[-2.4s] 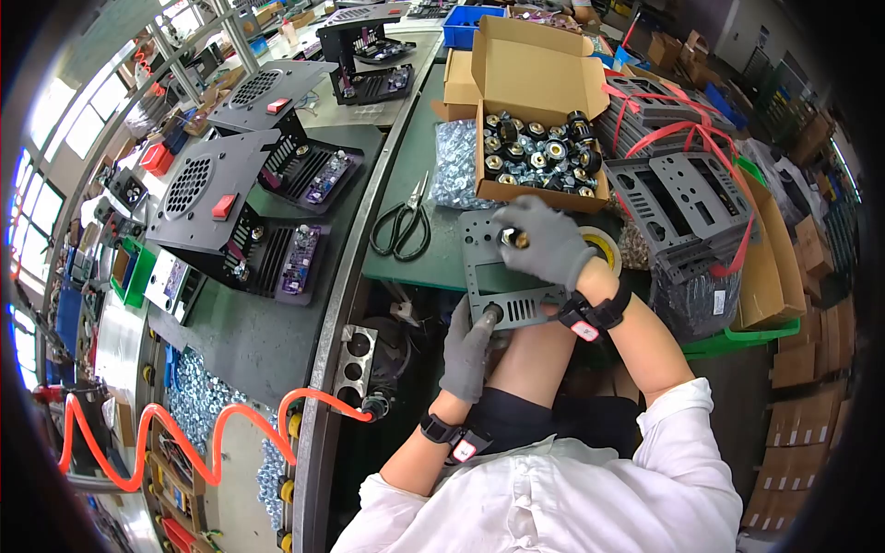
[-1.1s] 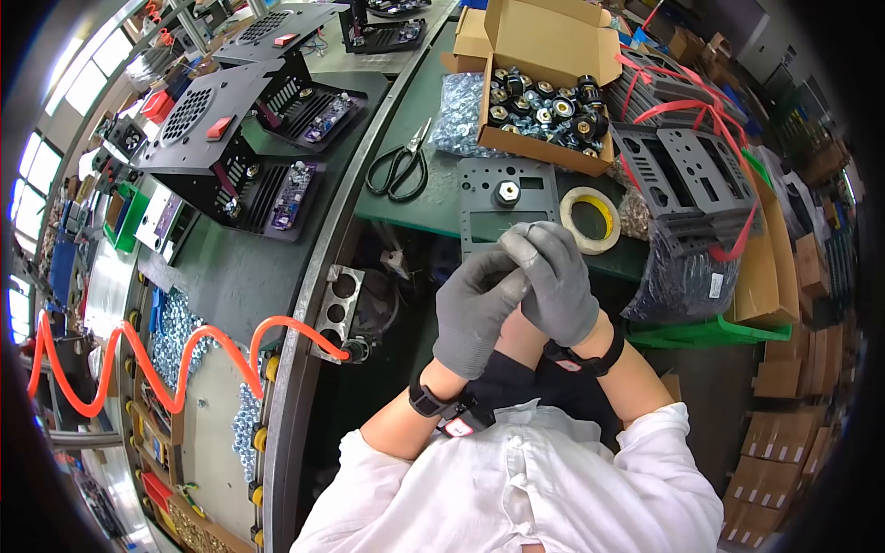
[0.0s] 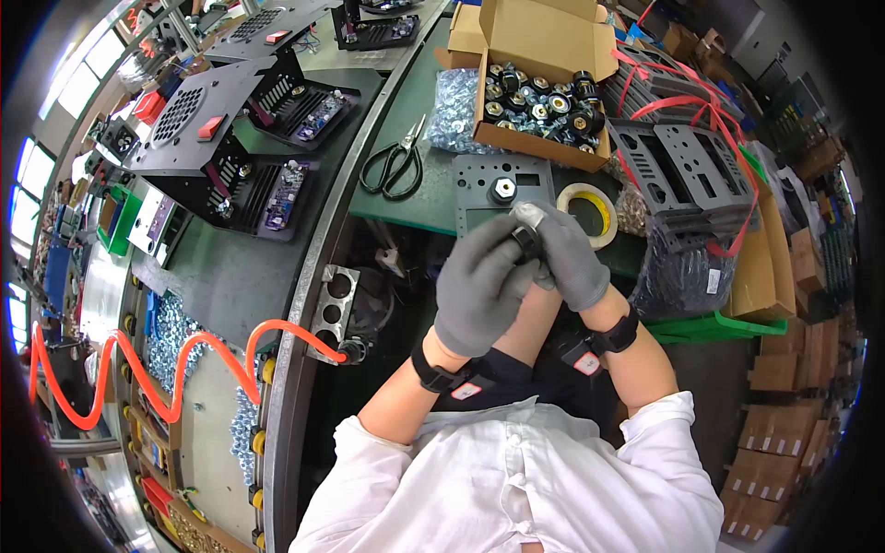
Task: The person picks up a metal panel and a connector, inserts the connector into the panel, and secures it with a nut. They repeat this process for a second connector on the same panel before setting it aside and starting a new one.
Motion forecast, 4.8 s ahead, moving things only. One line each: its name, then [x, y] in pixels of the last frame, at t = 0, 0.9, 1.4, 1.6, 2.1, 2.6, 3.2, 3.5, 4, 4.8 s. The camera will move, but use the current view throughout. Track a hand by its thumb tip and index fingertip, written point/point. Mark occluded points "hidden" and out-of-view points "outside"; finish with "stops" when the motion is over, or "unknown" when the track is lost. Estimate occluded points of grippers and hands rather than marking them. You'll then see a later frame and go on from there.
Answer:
black connector with brass core: [526, 241] [494, 227] [462, 222] [461, 230] [471, 239] [432, 271] [494, 263] [496, 265] [489, 267] hidden
hex nut with black ring: hidden hidden hidden hidden [478, 230] [498, 229] [509, 241] [509, 233] [488, 258] [488, 264]
left hand: [525, 265]/[516, 237] [477, 225]/[502, 214] [463, 233]/[462, 218] [438, 231]/[459, 224] [441, 239]/[471, 232] [429, 275]/[438, 271] [465, 265]/[490, 251] [463, 269]/[494, 260] stops
right hand: [525, 207]/[512, 223] [535, 211]/[538, 180] [538, 191]/[543, 182] [535, 185]/[537, 176] [487, 246]/[490, 222] [492, 252]/[496, 237] [505, 258]/[510, 244] [507, 249]/[511, 237] [497, 277]/[496, 258] [508, 271]/[484, 252]

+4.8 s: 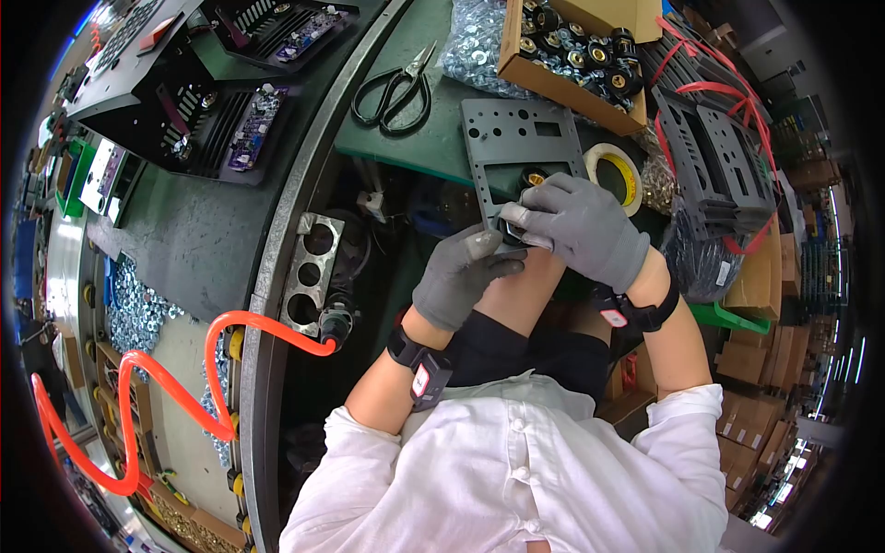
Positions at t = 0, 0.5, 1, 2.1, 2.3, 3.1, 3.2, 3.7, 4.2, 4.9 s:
black connector with brass core: hidden hidden [513, 224] [491, 215] stops
black connector with brass core: [532, 180] [532, 180] [532, 180] [540, 175] [553, 201] [577, 205] [578, 200] [577, 190] [581, 214] [553, 268]
hex nut with black ring: [509, 225] [511, 224] [513, 222] [491, 213] stops
hex nut with black ring: hidden hidden hidden hidden hidden [582, 201] [583, 196] [582, 187] [591, 212] [583, 262]
left hand: [484, 230]/[514, 223] [492, 234]/[518, 227] [484, 230]/[514, 223] [456, 222]/[455, 203] [530, 243]/[517, 204] [549, 192]/[581, 195] [548, 185]/[579, 189] [543, 183]/[572, 177] [547, 201]/[576, 198] [533, 260]/[556, 254]
right hand: [534, 237]/[510, 212] [518, 232]/[540, 220] [558, 242]/[543, 229] [526, 196]/[540, 153] [549, 220]/[554, 165] [597, 196]/[617, 161] [598, 193]/[619, 151] [608, 197]/[630, 158] [602, 226]/[610, 196] [582, 288]/[593, 261]

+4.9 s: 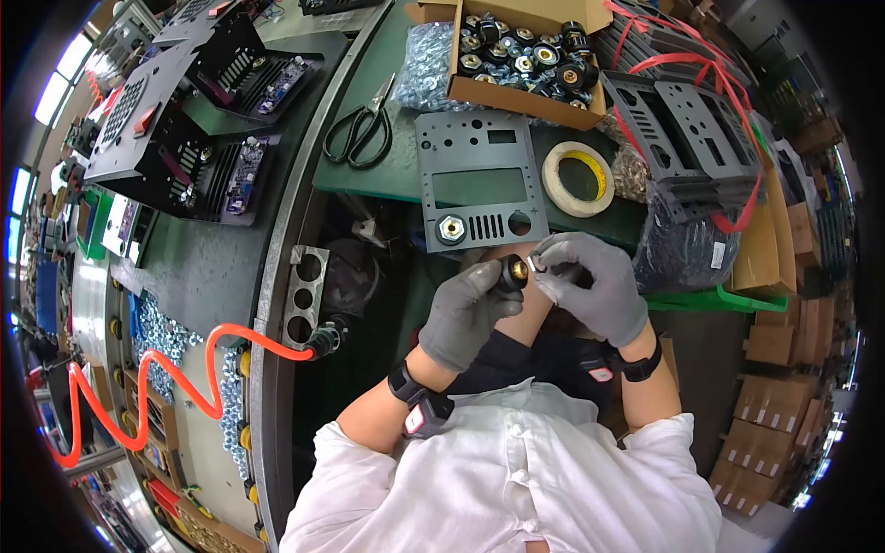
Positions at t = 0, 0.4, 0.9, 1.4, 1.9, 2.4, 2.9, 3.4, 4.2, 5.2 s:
gray perforated metal panel: [480, 181] [480, 181] [480, 181] [482, 200] [492, 195] [493, 200] [483, 207] [476, 208] [480, 220] [606, 185]
black connector with brass core: [451, 229] [451, 229] [451, 229] [454, 246] [460, 243] [461, 251] [464, 270] [468, 286] [481, 317] [560, 316]
black connector with brass core: [513, 272] [519, 264] [515, 279] [525, 243] [535, 244] [536, 243] [540, 251] [542, 255] [563, 265] [633, 280]
hex nut with black ring: [451, 228] [451, 228] [451, 228] [454, 245] [461, 241] [461, 250] [464, 270] [468, 286] [480, 317] [559, 316]
hex nut with black ring: [535, 263] [534, 260] [532, 267] [525, 273] [531, 278] [536, 278] [551, 249] [544, 255] [566, 265] [637, 282]
left hand: [489, 267]/[517, 258] [490, 260]/[522, 247] [495, 270]/[523, 260] [498, 260]/[522, 238] [526, 267]/[537, 245] [510, 266]/[535, 264] [525, 281]/[545, 268] [540, 294]/[540, 275] [553, 306]/[561, 280] [622, 315]/[633, 295]
right hand: [537, 288]/[545, 260] [531, 279]/[541, 256] [535, 286]/[549, 260] [521, 293]/[535, 273] [527, 301]/[544, 280] [535, 302]/[549, 276] [553, 270]/[566, 248] [556, 272]/[553, 241] [575, 245]/[590, 230] [652, 351]/[678, 303]

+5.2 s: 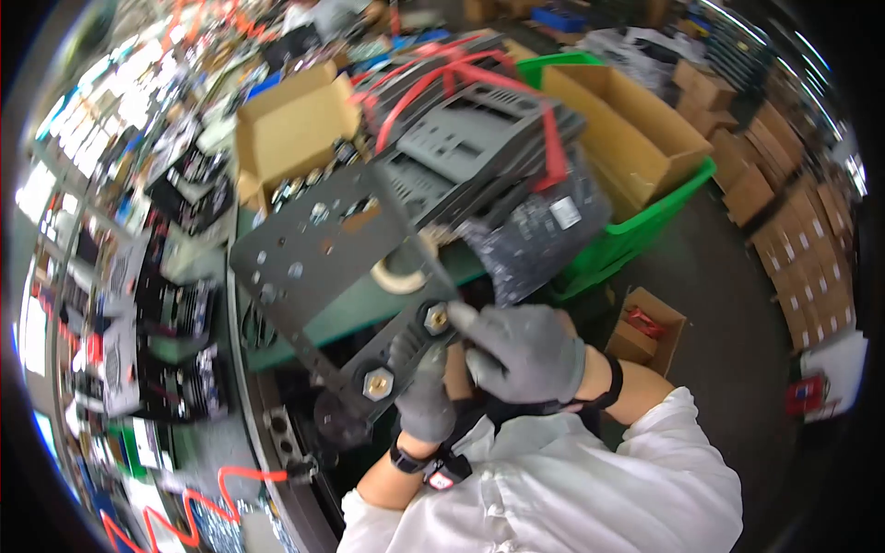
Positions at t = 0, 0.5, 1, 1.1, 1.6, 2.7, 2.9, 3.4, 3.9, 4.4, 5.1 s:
gray perforated metal panel: [348, 283] [653, 92] hidden hidden hidden hidden hidden hidden hidden hidden hidden
gray perforated metal panel: [449, 148] [449, 148] [449, 148] [449, 148] [370, 235] [334, 309] stops
black connector with brass core: hidden hidden hidden hidden hidden hidden hidden [272, 244] [345, 337] [357, 339] [355, 330]
left hand: [438, 351]/[444, 330] [567, 324]/[553, 268] [375, 227]/[373, 219] [384, 201]/[391, 204] [352, 258]/[367, 239] [372, 347]/[386, 334] [377, 339]/[403, 338] [324, 373]/[331, 359] [363, 368]/[333, 344] [373, 373]/[350, 351] [363, 372]/[342, 351]
right hand: [481, 362]/[451, 320] [642, 143]/[655, 116] [640, 143]/[649, 138] [630, 132]/[636, 117] [419, 249]/[403, 189] [288, 224]/[277, 196] [289, 206]/[283, 190] [267, 245]/[262, 232] [358, 318]/[342, 310] [378, 327]/[356, 311] [381, 327]/[360, 301]

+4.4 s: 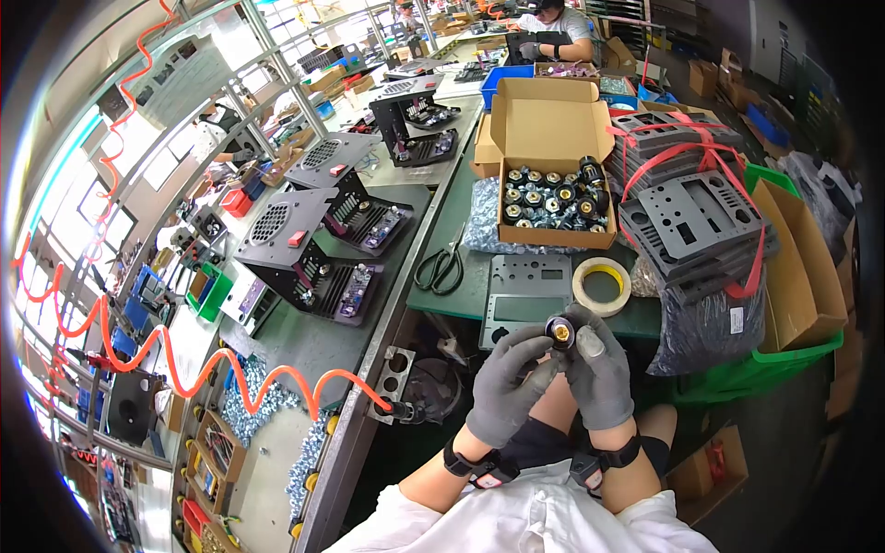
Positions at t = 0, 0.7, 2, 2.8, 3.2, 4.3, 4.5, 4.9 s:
black connector with brass core: [560, 333] [564, 325] [572, 314] [545, 327] [521, 289] [524, 286] [520, 292] [517, 298]
left hand: [553, 368]/[548, 339] [547, 362]/[543, 337] [551, 358]/[544, 330] [550, 349]/[538, 329] [497, 296]/[523, 288] [503, 292]/[528, 285] [498, 294]/[524, 288] [495, 300]/[522, 292]
right hand: [588, 332]/[570, 311] [591, 334]/[578, 304] [598, 324]/[582, 295] [556, 306]/[550, 316] [548, 280]/[546, 257] [531, 286]/[533, 273] [530, 295]/[531, 282] [531, 301]/[530, 287]

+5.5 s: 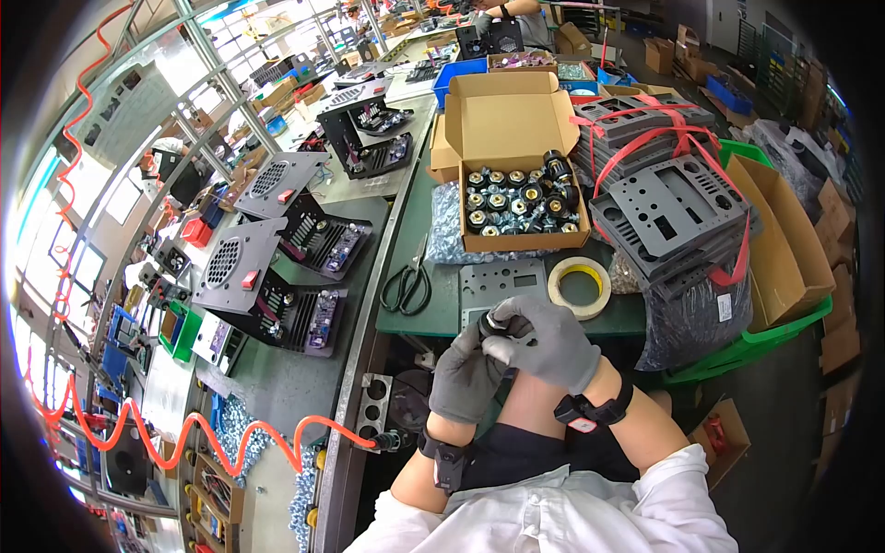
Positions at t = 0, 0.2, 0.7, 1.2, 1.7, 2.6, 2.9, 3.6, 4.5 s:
gray perforated metal panel: [499, 296] [499, 296] [503, 313] [508, 326] [507, 328] [506, 329] [507, 330] [505, 328] [513, 318]
black connector with brass core: [489, 326] [483, 333] [480, 353] [512, 365] [510, 368] [506, 370] [508, 371] [501, 371] hidden
hex nut with black ring: [495, 321] [490, 326] [489, 320] [516, 328] [522, 328] [515, 342] [518, 342] [505, 360] hidden
left hand: [466, 331]/[494, 317] [459, 338]/[485, 323] [477, 367]/[475, 350] [506, 364]/[511, 339] [490, 369]/[511, 353] [477, 376]/[506, 359] [477, 377]/[509, 361] [483, 381]/[509, 364] [497, 386]/[517, 370]
right hand: [496, 336]/[502, 318] [492, 337]/[501, 322] [487, 333]/[496, 324] [514, 339]/[520, 331] [524, 336]/[528, 330] [511, 358]/[520, 343] [514, 358]/[522, 343] [506, 372]/[512, 353] [500, 368]/[519, 360]

